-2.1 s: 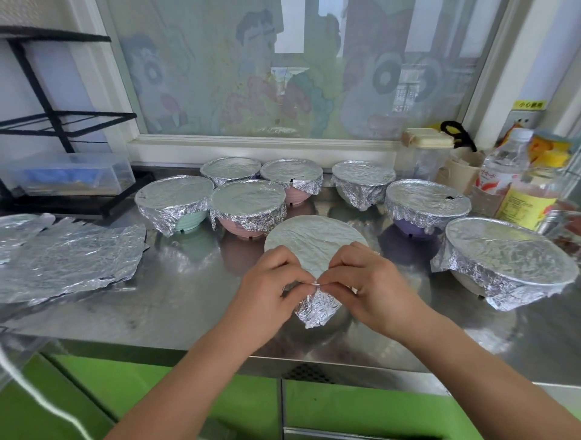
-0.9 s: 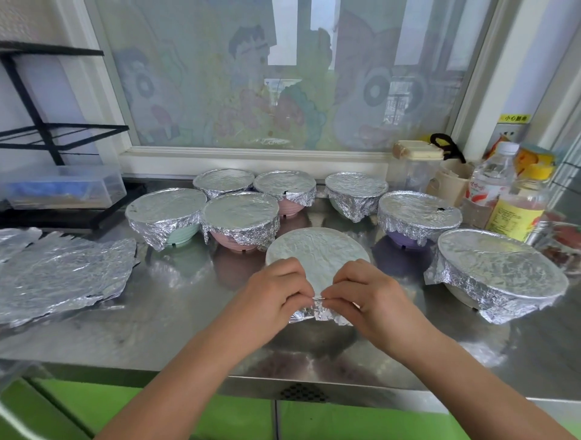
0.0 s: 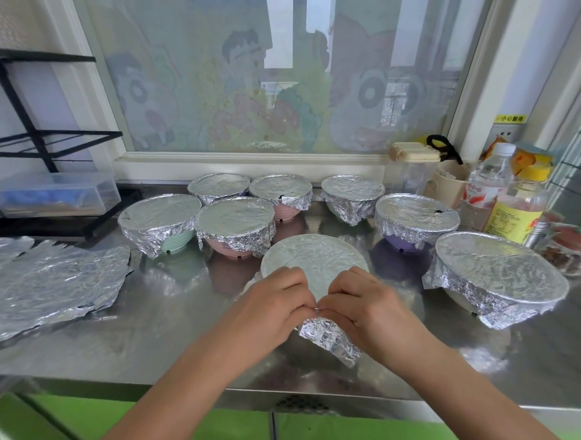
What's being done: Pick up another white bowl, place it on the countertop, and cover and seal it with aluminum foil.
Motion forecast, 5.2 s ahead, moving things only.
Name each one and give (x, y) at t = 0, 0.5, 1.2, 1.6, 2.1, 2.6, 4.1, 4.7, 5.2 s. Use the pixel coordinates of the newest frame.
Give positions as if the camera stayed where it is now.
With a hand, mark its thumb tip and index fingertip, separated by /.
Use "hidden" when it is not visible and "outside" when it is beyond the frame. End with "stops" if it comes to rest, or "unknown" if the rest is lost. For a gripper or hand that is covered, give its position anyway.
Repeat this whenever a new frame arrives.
left hand: (320, 309)/(312, 309) (317, 307)/(307, 310) (310, 303)/(303, 309) (309, 303)/(302, 308) (325, 307)/(312, 311) (323, 309)/(311, 309) (320, 316)/(312, 309) (327, 316)/(317, 309) (329, 317)/(318, 310)
right hand: (320, 305)/(322, 307) (319, 303)/(321, 306) (327, 307)/(327, 303) (323, 309)/(322, 302) (322, 305)/(323, 304) (319, 305)/(323, 305) (332, 300)/(334, 304) stops

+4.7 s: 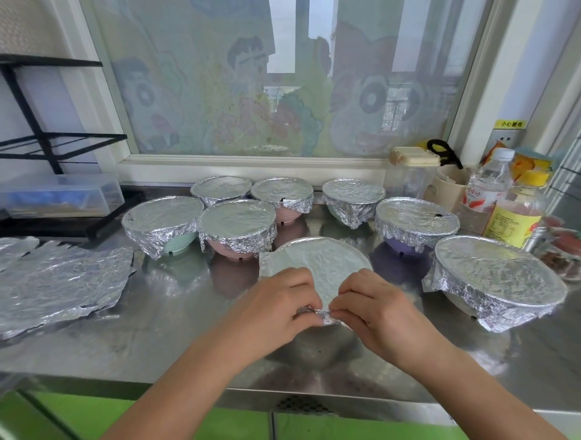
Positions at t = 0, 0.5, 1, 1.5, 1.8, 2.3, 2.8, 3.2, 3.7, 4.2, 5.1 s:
white bowl covered with smooth foil: (318, 274) (323, 273) (323, 274) (323, 277) (323, 276) (324, 275) (325, 276) (327, 278) stops
left hand: (327, 316)/(317, 310) (329, 318)/(318, 311) (327, 318)/(318, 312) (331, 321)/(319, 311) (327, 313)/(313, 312) (329, 314)/(312, 312) (338, 319)/(323, 311) (329, 314)/(315, 307) (326, 311)/(313, 308) (331, 315)/(316, 285) (325, 329)/(267, 240)
right hand: (331, 303)/(332, 307) (334, 305)/(336, 306) (330, 308)/(334, 310) (340, 307)/(340, 308) (338, 309)/(339, 307) (333, 308)/(333, 308) (335, 308)/(333, 306) (342, 304)/(342, 303) (349, 305)/(346, 300) (347, 309)/(345, 300) (361, 289)/(374, 248)

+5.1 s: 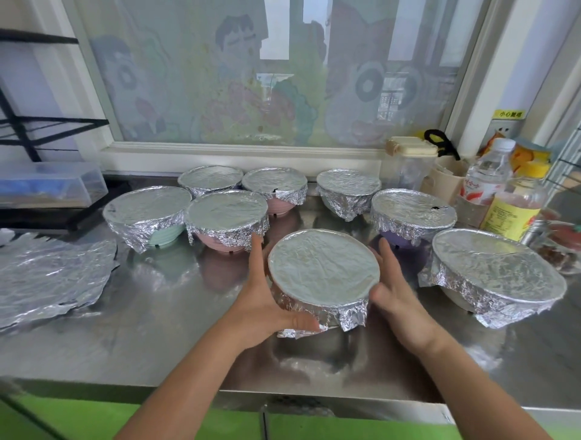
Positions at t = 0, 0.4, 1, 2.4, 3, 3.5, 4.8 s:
left hand: (319, 328)/(258, 233) (319, 328)/(277, 241) (309, 330)/(291, 251) (335, 308)/(329, 292) (312, 295)/(309, 290) (309, 295)/(307, 287) (320, 292)/(316, 285)
right hand: (357, 285)/(370, 241) (338, 328)/(345, 251) (350, 327)/(349, 250) (347, 303)/(343, 293) (348, 294)/(344, 290) (339, 293)/(336, 290) (340, 284)/(340, 286)

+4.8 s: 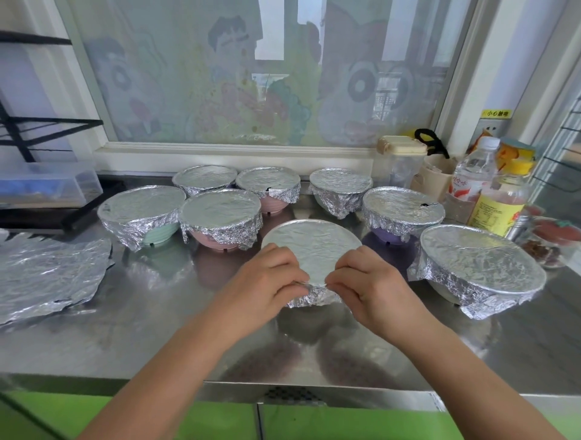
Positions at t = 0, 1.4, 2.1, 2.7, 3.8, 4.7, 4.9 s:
white bowl covered with smooth foil: (311, 259) (312, 256) (312, 254) (311, 233) (302, 223) stops
white bowl covered with creased foil: (478, 268) (478, 268) (478, 268) (478, 268) (478, 268) (348, 281) (272, 284)
left hand: (310, 286)/(306, 280) (306, 280)/(298, 276) (295, 273)/(277, 244) (307, 240)/(289, 214) (405, 281)/(381, 241) (340, 321)/(313, 263) (260, 331)/(237, 268)
right hand: (329, 279)/(329, 281) (326, 276)/(329, 278) (325, 284)/(338, 230) (321, 259)/(330, 219) (484, 229)/(507, 215) (402, 251)/(394, 263) (325, 249)/(320, 259)

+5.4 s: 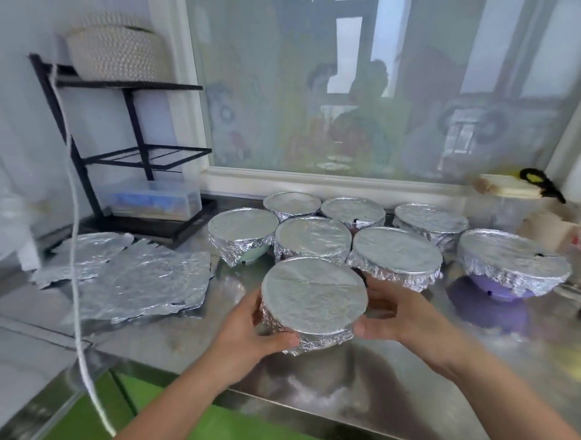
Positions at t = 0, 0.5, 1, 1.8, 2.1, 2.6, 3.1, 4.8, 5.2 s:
white bowl covered with creased foil: (313, 302) (339, 312) (355, 308) stops
foil-covered purple bowl: (291, 205) (291, 205) (291, 205) (290, 204) (286, 203) (264, 203) stops
foil-covered mint green bowl: (242, 234) (242, 234) (242, 234) (242, 234) (242, 234) (242, 234) (229, 234) (235, 248) (237, 239)
pink bowl with torn foil cover: (353, 213) (353, 213) (353, 213) (353, 213) (353, 213) (353, 213) hidden (321, 207) (323, 209)
left hand: (298, 348)/(281, 291) (325, 366)/(311, 292) (306, 238)/(305, 223) (240, 206)/(235, 215) (258, 199)/(253, 201) (235, 203)/(232, 209) (205, 216)/(209, 224) (282, 195)/(282, 200) (238, 268)/(230, 216)
right hand: (353, 338)/(344, 291) (373, 369)/(365, 293) (465, 239)/(465, 246) (307, 195)/(312, 194) (319, 193)/(314, 195) (292, 192)/(290, 195) (258, 212)/(261, 214) (343, 198)/(347, 204) (342, 232)/(348, 232)

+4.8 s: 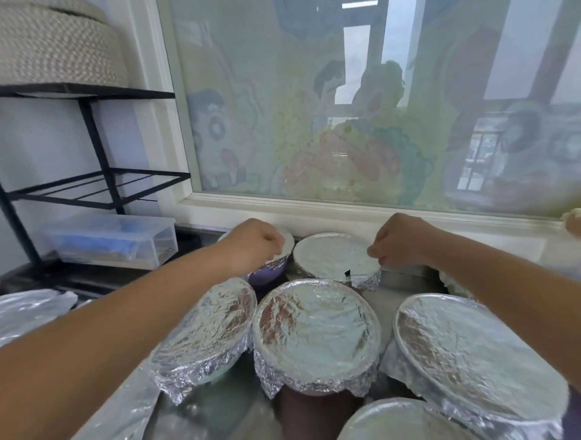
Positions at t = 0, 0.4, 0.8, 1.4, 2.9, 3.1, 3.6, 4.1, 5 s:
foil-covered mint green bowl: (204, 336) (206, 325) (191, 324) stops
bowl with long foil overhang: (458, 286) (458, 286) (458, 286) (524, 290) (510, 304) stops
purple bowl with punctured foil cover: outside outside outside outside outside outside outside outside (536, 299)
left hand: (279, 247)/(280, 252) (194, 404)/(197, 284) (247, 307)/(241, 261) (410, 337)/(408, 336) (420, 388)/(428, 370) (430, 393)/(439, 381) (440, 398)/(445, 382) (441, 398)/(443, 380) outside/(376, 394)
right hand: (371, 249)/(377, 258) (373, 309)/(384, 310) (543, 258)/(543, 259) (546, 269)/(546, 275) outside outside outside outside outside

